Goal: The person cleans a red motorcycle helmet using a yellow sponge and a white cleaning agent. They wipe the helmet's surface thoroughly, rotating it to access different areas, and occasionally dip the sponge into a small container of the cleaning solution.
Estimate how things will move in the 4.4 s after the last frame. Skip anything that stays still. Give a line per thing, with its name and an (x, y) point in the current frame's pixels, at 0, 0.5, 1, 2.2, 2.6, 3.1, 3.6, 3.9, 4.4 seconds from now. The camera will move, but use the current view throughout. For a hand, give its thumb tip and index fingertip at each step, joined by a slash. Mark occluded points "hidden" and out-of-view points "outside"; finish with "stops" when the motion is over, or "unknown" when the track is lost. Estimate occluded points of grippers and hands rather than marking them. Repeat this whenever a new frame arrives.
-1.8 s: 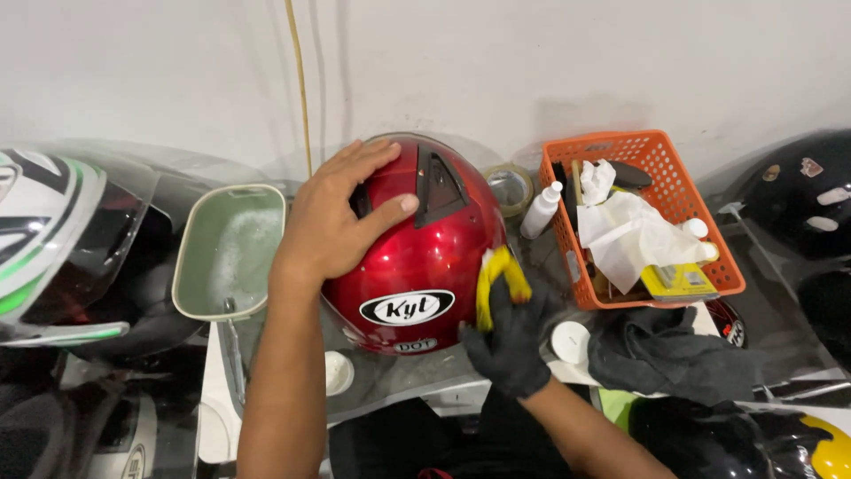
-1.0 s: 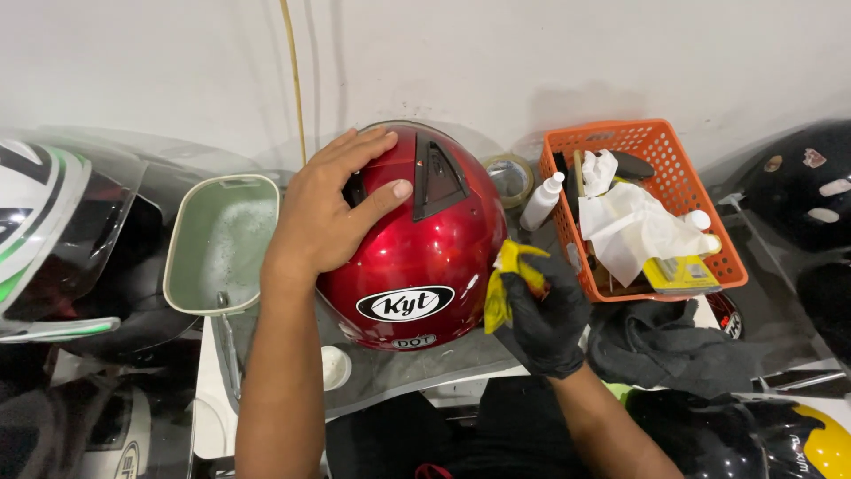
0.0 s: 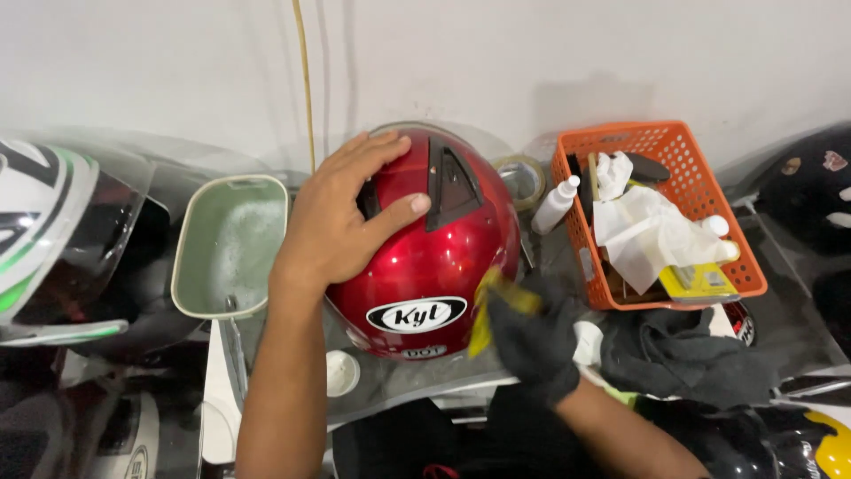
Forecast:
yellow cleaning cloth: (491, 306) (486, 311) (491, 311) (476, 348) (480, 347) (484, 343) (485, 340) (486, 343) (510, 297)
right hand: (499, 293)/(498, 279) (489, 295)/(496, 294) (496, 299)/(506, 290) (479, 351)/(476, 335) (493, 350)/(485, 331) (485, 344)/(480, 331) (486, 344)/(482, 331) (486, 347)/(481, 330) (507, 298)/(507, 291)

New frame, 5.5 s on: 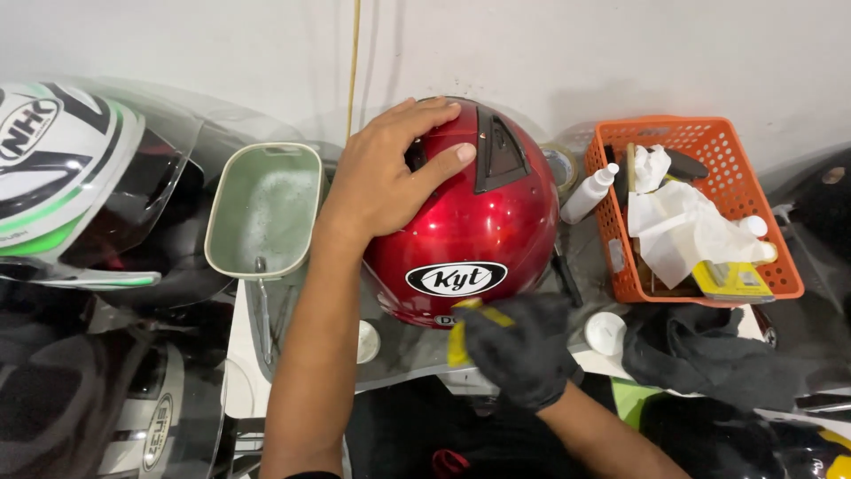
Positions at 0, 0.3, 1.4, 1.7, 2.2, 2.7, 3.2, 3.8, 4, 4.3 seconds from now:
yellow cleaning cloth: (465, 329) (480, 318) (464, 328) (475, 328) (475, 321) (480, 306) (516, 286) (479, 286) (497, 268) (487, 294)
right hand: (469, 324)/(460, 307) (491, 306)/(495, 308) (471, 327)/(464, 307) (476, 327)/(471, 309) (465, 326)/(468, 320) (478, 309)/(484, 296) (506, 270)/(528, 252) (484, 252)/(482, 234) (502, 252)/(495, 229) (507, 260)/(497, 241)

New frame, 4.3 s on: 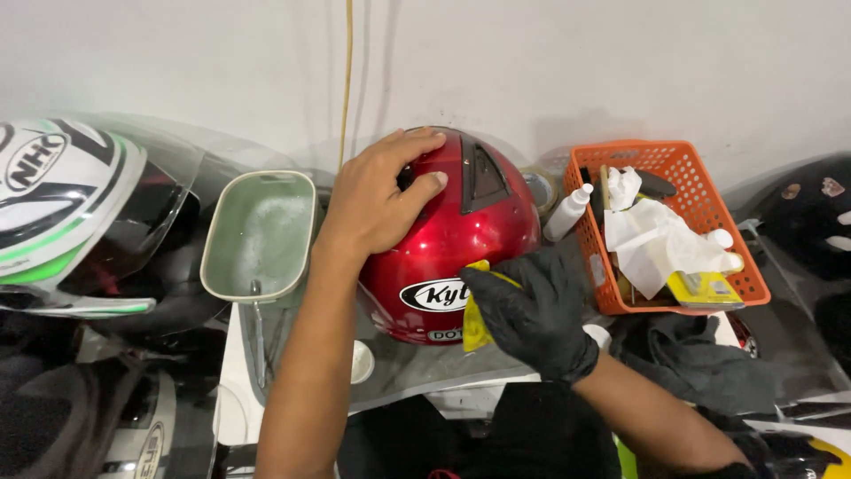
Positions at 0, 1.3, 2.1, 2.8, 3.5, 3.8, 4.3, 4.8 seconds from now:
yellow cleaning cloth: (476, 305) (574, 420) (534, 250) (519, 251) (484, 269) (477, 284) (463, 304) (434, 277)
left hand: (439, 177)/(445, 138) (377, 367)/(340, 345) (414, 366)/(370, 325) (419, 250)/(414, 181) (466, 149)/(474, 138) (465, 144)/(474, 136) (463, 131)/(475, 136) (464, 130)/(475, 144)
right hand: (493, 272)/(483, 254) (565, 373)/(552, 355) (518, 224)/(513, 209) (528, 233)/(509, 219) (518, 225)/(506, 206) (516, 231)/(506, 216) (467, 278)/(455, 260) (455, 289)/(434, 277)

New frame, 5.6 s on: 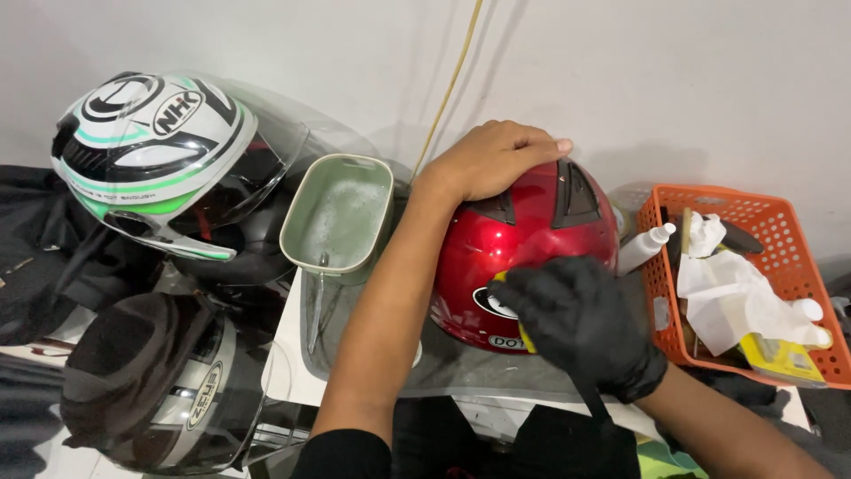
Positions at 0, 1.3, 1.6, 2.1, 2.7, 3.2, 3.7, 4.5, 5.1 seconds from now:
yellow cleaning cloth: (515, 314) (502, 229) (485, 272) (470, 285) (507, 226) (544, 278) (580, 303) (549, 470) (511, 421)
small white jar of polish: (418, 354) (418, 354) (418, 354) (418, 354) (418, 354) (418, 354) (418, 354) (400, 352) (479, 410)
left hand: (563, 146)/(565, 161) (561, 150)/(564, 163) (557, 151)/(563, 163) (554, 150)/(562, 163) (552, 146)/(562, 160) (554, 150)/(564, 161) (548, 138)/(556, 153) (424, 369)/(387, 338) (497, 431)/(476, 382)
right hand: (516, 301)/(508, 286) (507, 271)/(499, 249) (503, 310)/(499, 280) (477, 309)/(494, 285) (514, 288)/(520, 264) (525, 331)/(516, 312) (597, 288)/(587, 270) (548, 423)/(538, 394) (522, 435)/(511, 410)

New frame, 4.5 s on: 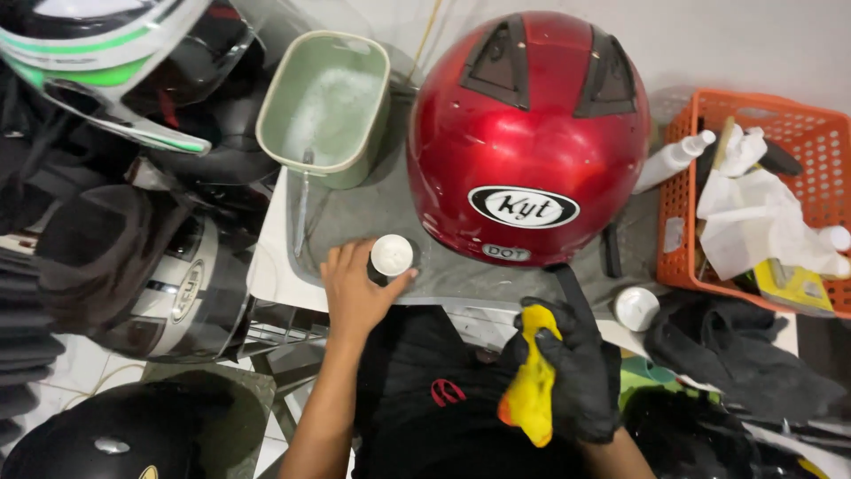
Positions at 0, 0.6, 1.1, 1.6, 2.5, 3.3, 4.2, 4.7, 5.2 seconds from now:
yellow cleaning cloth: (533, 375) (501, 328) (506, 329) (554, 368) (539, 295) (535, 275) (492, 262) (466, 262) (471, 272)
small white jar of polish: (391, 257) (468, 317) (479, 323) (434, 297) (394, 260) stops
left hand: (416, 275)/(378, 243) (486, 337)/(468, 288) (498, 343)/(483, 295) (442, 321)/(431, 271) (462, 145)/(456, 75) (570, 30)/(579, 13) stops
right hand: (539, 333)/(532, 305) (510, 342)/(502, 318) (500, 335)/(499, 310) (553, 333)/(549, 310) (548, 291)/(559, 293) (525, 273)/(526, 271) (474, 261)/(461, 253) (476, 264)/(471, 254) (479, 265)/(478, 254)

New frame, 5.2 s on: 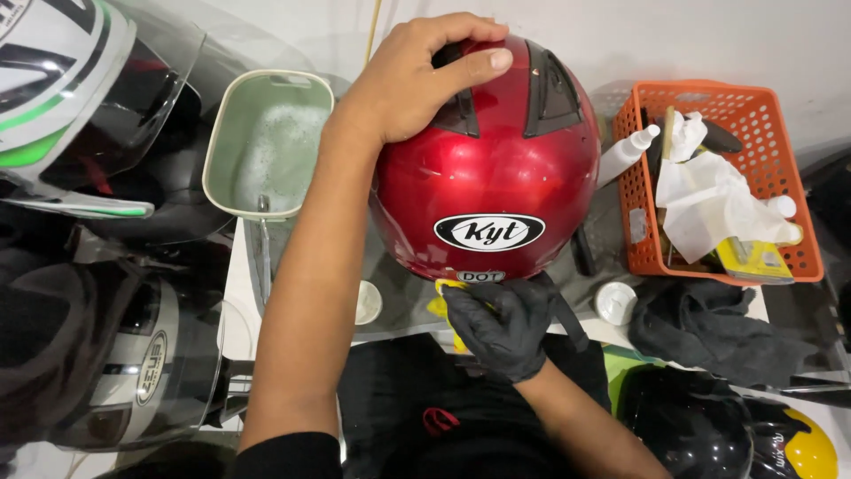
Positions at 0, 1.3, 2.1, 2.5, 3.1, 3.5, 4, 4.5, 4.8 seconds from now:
yellow cleaning cloth: (447, 305) (444, 295) (492, 308) (483, 308) (518, 301) (532, 288) (482, 289) (497, 328) (552, 366)
left hand: (502, 61)/(508, 40) (501, 60)/(507, 38) (501, 65)/(506, 37) (500, 63)/(505, 38) (501, 61)/(506, 37) (499, 58)/(505, 37) (500, 57)/(506, 34) (489, 47)/(496, 27) (431, 201)/(432, 199)
right hand: (453, 295)/(451, 286) (449, 293)/(443, 283) (460, 297)/(463, 288) (493, 292)/(503, 287) (535, 272)/(545, 280) (552, 258)/(566, 264) (496, 288)/(511, 273) (507, 295)/(510, 276) (547, 295)/(554, 281)

